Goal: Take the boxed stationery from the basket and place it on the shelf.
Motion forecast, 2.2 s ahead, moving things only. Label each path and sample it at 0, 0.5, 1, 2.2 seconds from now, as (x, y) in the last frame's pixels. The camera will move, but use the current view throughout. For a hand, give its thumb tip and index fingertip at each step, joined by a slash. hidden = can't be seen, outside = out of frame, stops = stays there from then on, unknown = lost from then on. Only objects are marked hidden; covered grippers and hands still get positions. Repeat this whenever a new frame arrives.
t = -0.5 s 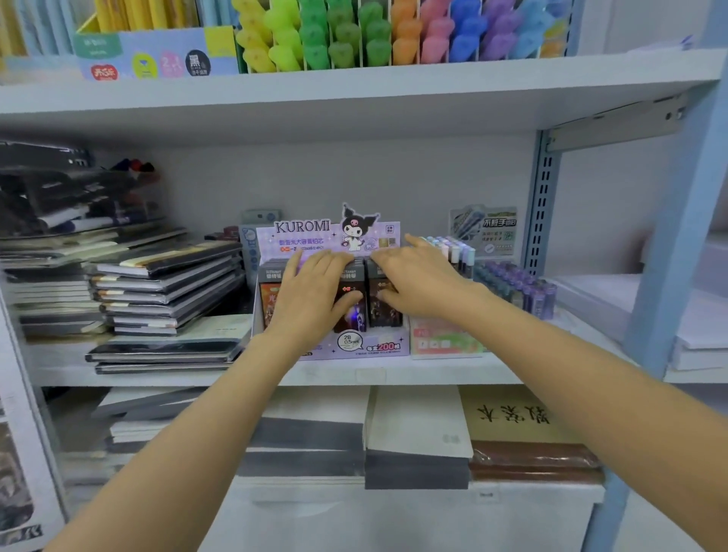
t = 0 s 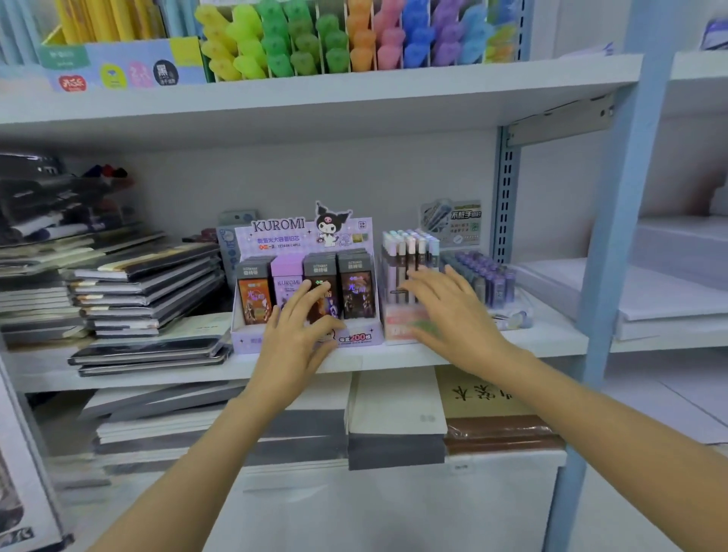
left hand: (336, 342)/(339, 332) (370, 277)/(370, 244) (404, 262)/(392, 218) (435, 301)/(419, 259)
right hand: (405, 326)/(400, 283) (415, 248)/(421, 203) (408, 263)/(403, 220) (452, 272)/(437, 260)

